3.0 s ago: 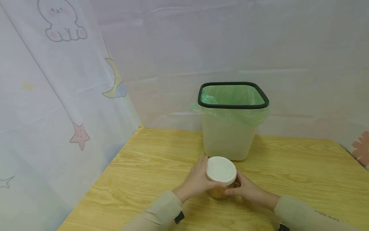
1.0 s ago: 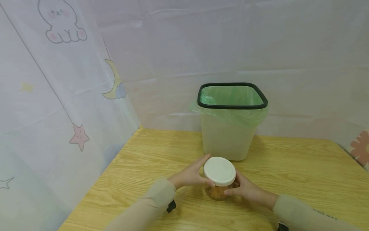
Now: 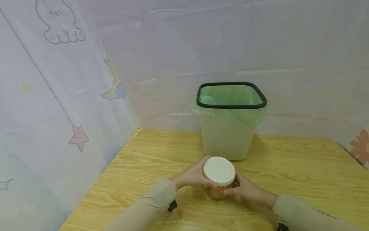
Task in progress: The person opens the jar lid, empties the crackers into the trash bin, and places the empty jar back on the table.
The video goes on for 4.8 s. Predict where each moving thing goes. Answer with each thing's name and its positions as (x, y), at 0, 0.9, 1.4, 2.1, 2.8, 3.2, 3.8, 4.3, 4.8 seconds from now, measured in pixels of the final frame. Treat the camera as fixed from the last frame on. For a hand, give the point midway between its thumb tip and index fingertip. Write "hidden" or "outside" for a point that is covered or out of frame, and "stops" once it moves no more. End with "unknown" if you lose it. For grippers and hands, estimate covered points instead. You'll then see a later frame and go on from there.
white round jar lid: (219, 171) (219, 168) (210, 164) (197, 160) (189, 162) (187, 164) (186, 168) (185, 170) (184, 171)
left hand: (219, 171) (218, 168) (208, 165) (196, 162) (189, 163) (186, 164) (185, 169) (185, 171) unknown

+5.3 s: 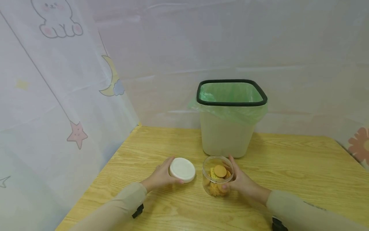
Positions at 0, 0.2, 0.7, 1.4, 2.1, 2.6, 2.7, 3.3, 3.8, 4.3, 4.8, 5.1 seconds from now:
clear plastic jar of crackers: (218, 176) (218, 176) (218, 176) (218, 176) (223, 175) (227, 175) (228, 175) (231, 173) (235, 172) (240, 168) (245, 165) (248, 163)
left hand: (182, 169) (182, 170) (181, 172) (180, 176) (181, 162) (184, 144) (184, 142) (188, 130) (190, 122) (195, 114) (195, 106) (195, 102)
right hand: (230, 169) (229, 169) (225, 171) (225, 171) (233, 168) (235, 167) (235, 167) (240, 165) (244, 163) (250, 161) (255, 158) (259, 157)

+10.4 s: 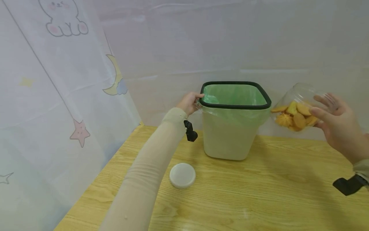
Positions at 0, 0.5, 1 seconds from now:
clear plastic jar of crackers: (301, 108) (297, 103) (290, 96)
right hand: (327, 100) (319, 93) (302, 77)

